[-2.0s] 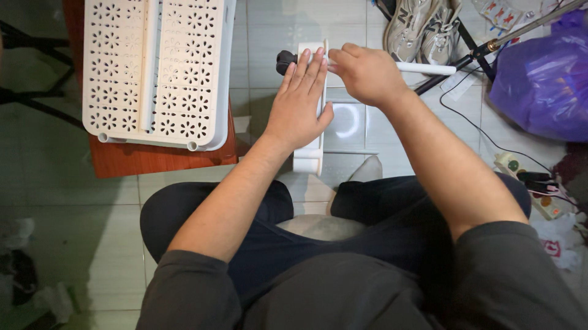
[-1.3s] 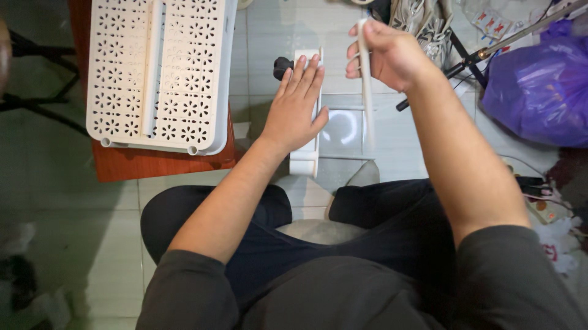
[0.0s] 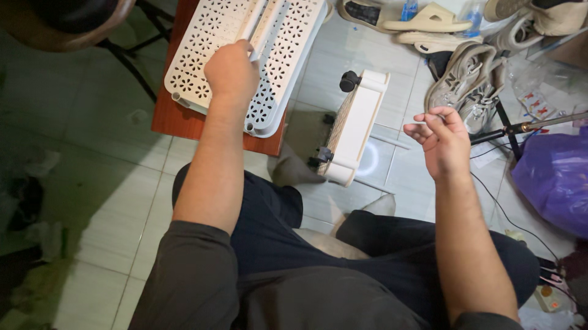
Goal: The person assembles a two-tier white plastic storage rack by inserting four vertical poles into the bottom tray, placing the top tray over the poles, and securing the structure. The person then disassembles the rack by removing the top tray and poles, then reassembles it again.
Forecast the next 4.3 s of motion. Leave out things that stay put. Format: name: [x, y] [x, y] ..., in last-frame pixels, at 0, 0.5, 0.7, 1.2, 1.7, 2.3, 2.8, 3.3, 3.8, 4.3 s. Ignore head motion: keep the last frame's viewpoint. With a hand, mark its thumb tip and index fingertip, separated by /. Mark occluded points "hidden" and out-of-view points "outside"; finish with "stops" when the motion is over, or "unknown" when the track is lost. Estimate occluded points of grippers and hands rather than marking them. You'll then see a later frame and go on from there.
white plastic tray with black wheels: [355, 126] [355, 126] [355, 126] [357, 127] [358, 146] [372, 172] [401, 146] [398, 101] [375, 87] [395, 99]
white plastic pole: [264, 32] [263, 35] [263, 41] [249, 51] stops
white plastic pole: [388, 141] [388, 141] [388, 141] [388, 141] [399, 129] [414, 127] [482, 124] [475, 99] [439, 118] [444, 156]
white plastic pole: [373, 186] [373, 186] [373, 186] [373, 186] hidden hidden hidden [456, 44] [429, 38] [470, 83]
left hand: [255, 64]/[249, 51] [256, 70]/[247, 54] [261, 68]/[252, 51] [348, 94]/[336, 69] [360, 104]/[355, 105] [372, 188]/[374, 171] [344, 202]/[343, 190] [380, 143]/[381, 127] [375, 144]/[387, 96] [374, 163]/[401, 122]
right hand: [431, 118]/[434, 112] [428, 123]/[429, 118] [419, 127]/[419, 122] [350, 152]/[351, 133] [378, 142]/[354, 142] [454, 123]/[421, 122] [472, 104]/[453, 89] [384, 130]/[391, 124] [362, 140]/[366, 137] [404, 150]/[413, 135]

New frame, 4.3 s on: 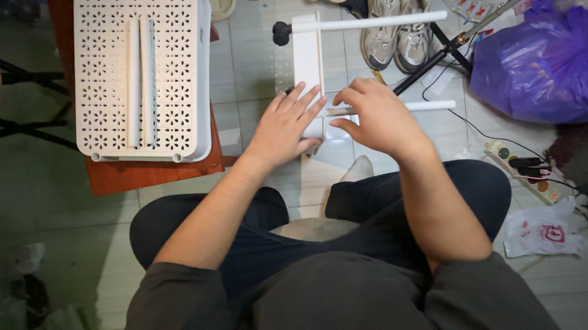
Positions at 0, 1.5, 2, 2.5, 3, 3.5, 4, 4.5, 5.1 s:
white plastic tray with black wheels: [308, 78] [296, 76] [296, 78] [287, 94] [288, 98] [288, 93] [293, 91] [293, 95] [291, 121]
white plastic pole: [390, 108] [368, 126] [338, 115] [298, 89] [117, 62] [122, 79] [120, 82] [115, 88] [115, 88]
left hand: [318, 146]/[324, 98] [316, 150]/[314, 93] [325, 139]/[320, 120] [284, 113]/[282, 96] [120, 73]/[108, 67] [125, 90]/[114, 83] [124, 86]/[112, 86] [232, 85]/[222, 68] [309, 112]/[302, 73]
right hand: [334, 126]/[337, 109] [331, 120]/[332, 125] [375, 65]/[364, 61] [339, 94]/[338, 79] [313, 131]/[315, 116] [312, 130]/[312, 118] [313, 130]/[314, 116] [304, 142]/[306, 129] [312, 124]/[313, 115]

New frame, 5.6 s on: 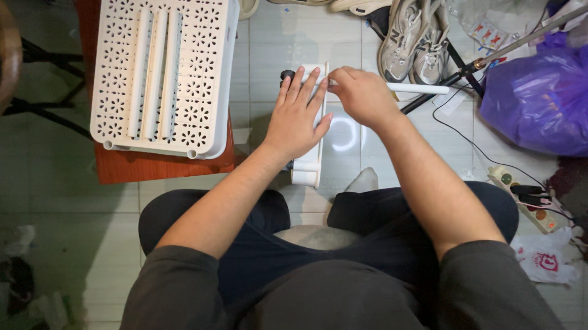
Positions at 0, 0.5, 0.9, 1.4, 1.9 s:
white plastic pole: [390, 86] [376, 93] [368, 105] [337, 106] [219, 66]
left hand: [329, 116]/[325, 80] [328, 117]/[324, 79] [328, 119]/[326, 84] [343, 115]/[339, 92] [242, 70]/[234, 54]
right hand: [332, 90]/[332, 78] [337, 84]/[334, 84] [389, 41]/[375, 31] [384, 32]/[374, 22] [343, 88]/[346, 69]

